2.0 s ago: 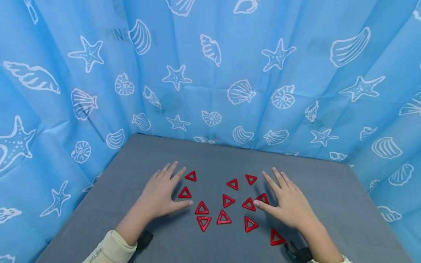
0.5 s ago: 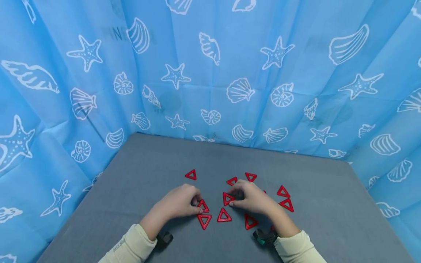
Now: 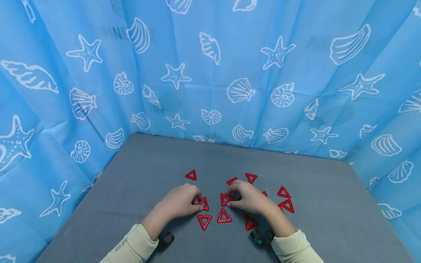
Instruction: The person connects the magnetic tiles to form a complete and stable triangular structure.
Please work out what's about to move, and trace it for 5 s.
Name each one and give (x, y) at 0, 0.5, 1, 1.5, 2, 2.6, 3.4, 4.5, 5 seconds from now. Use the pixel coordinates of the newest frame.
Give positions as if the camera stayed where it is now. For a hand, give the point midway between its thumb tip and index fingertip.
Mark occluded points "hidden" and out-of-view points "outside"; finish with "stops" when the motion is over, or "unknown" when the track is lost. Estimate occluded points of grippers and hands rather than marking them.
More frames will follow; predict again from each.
red and yellow triangular magnetic tile: (225, 199) (218, 201) (215, 202) (215, 200) (213, 199) (212, 199) (212, 199) stops
red and yellow triangular magnetic tile: hidden hidden hidden hidden hidden (185, 192) (189, 190) (204, 198) (205, 198)
left hand: (206, 206) (209, 204) (211, 204) (210, 204) (203, 193) (189, 193) (193, 193) (207, 202) (209, 202)
right hand: (231, 200) (224, 202) (221, 202) (219, 200) (216, 199) stops

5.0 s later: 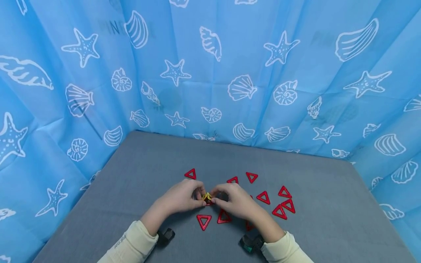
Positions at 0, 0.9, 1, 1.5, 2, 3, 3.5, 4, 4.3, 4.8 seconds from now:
red and yellow triangular magnetic tile: (224, 218) (224, 218) (224, 218) (224, 218) (223, 218) (213, 204) (212, 203) (208, 203) stops
right hand: (214, 198) (215, 199) (216, 199) (220, 203) (227, 219) (221, 206) (220, 205) (213, 201) stops

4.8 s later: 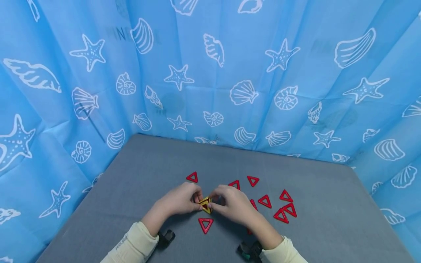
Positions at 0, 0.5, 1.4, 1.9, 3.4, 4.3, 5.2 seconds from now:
red and yellow triangular magnetic tile: (205, 224) (205, 224) (206, 224) (206, 225) (212, 218) stops
red and yellow triangular magnetic tile: (249, 232) (249, 232) (252, 227) (252, 228) (225, 219) stops
left hand: (206, 207) (206, 204) (206, 223) (207, 226) (214, 219) (198, 203) (173, 211)
right hand: (213, 203) (218, 202) (253, 220) (256, 230) (227, 220) stops

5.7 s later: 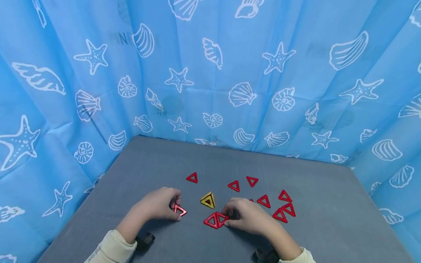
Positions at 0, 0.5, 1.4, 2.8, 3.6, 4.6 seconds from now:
red and yellow triangular magnetic tile: (221, 219) (220, 221) (219, 221) (214, 221) (212, 220) (207, 219)
red and yellow triangular magnetic tile: (180, 211) (198, 213) (205, 214) (208, 219) (206, 222) (206, 225)
red and yellow triangular magnetic tile: (251, 201) (251, 201) (251, 201) (251, 201) (251, 201) (244, 211)
left hand: (183, 214) (202, 217) (209, 216) (212, 220) (211, 223) (208, 225)
right hand: (227, 221) (225, 223) (225, 222) (217, 222) (244, 203) (249, 212)

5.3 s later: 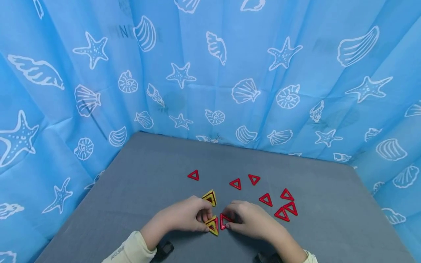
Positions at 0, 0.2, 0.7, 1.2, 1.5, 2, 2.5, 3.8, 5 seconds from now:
red and yellow triangular magnetic tile: (279, 239) (279, 239) (279, 239) (279, 239) (279, 239) (279, 239) (279, 239) (283, 239) (273, 229)
red and yellow triangular magnetic tile: (282, 214) (282, 214) (282, 214) (282, 214) (282, 214) (282, 214) (282, 214) (289, 219) (281, 228)
left hand: (214, 226) (214, 227) (214, 227) (214, 227) (215, 227) (216, 224) (236, 228) (286, 244) (273, 232)
right hand: (228, 223) (226, 225) (230, 226) (225, 224) (222, 225) (233, 214) (273, 208) (292, 220) (285, 227)

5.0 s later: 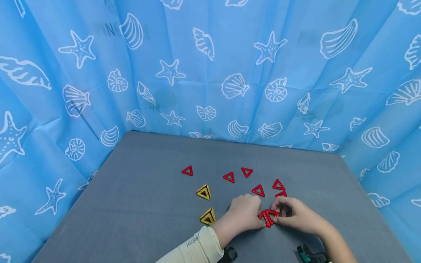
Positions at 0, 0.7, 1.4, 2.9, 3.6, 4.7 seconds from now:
red and yellow triangular magnetic tile: (265, 218) (262, 222) (264, 223) (260, 210) (260, 211) (264, 215)
red and yellow triangular magnetic tile: (272, 216) (268, 215) (269, 216) (257, 203) (255, 203) (261, 207)
red and yellow triangular magnetic tile: (282, 195) (282, 196) (283, 196) (268, 208) stops
left hand: (265, 221) (266, 215) (268, 216) (256, 206) (255, 207) (266, 211)
right hand: (276, 216) (272, 207) (287, 197) (273, 210) (273, 210) (271, 206)

